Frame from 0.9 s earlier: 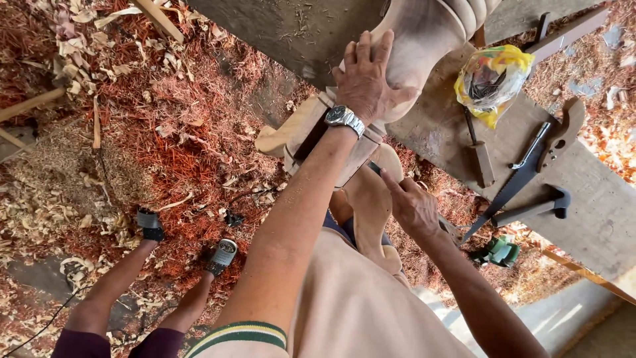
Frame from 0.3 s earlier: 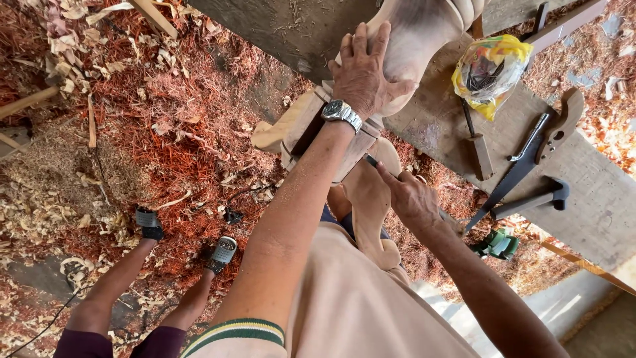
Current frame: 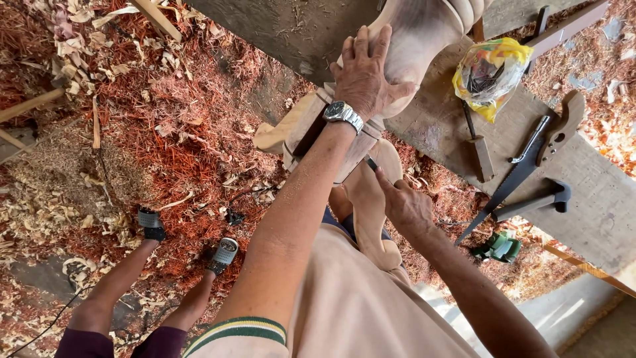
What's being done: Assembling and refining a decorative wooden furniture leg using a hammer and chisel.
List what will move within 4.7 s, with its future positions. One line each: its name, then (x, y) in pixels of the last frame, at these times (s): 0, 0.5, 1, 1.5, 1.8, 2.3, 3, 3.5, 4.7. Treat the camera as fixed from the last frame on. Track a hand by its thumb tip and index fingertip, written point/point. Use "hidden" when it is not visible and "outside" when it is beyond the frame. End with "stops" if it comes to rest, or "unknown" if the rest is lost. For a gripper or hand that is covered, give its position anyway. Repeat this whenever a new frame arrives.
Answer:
chisel with dark wooden handle: (404, 203) (391, 224) (377, 222) (374, 222) (373, 223) (371, 224) (400, 236) (459, 185) (469, 203)
right hand: (392, 192)/(380, 172) (379, 191)/(381, 171) (372, 190)/(374, 167) (370, 189)/(375, 167) (370, 189)/(373, 167) (367, 190)/(371, 169) (397, 200)/(398, 179) (436, 163)/(431, 148) (448, 185)/(439, 168)

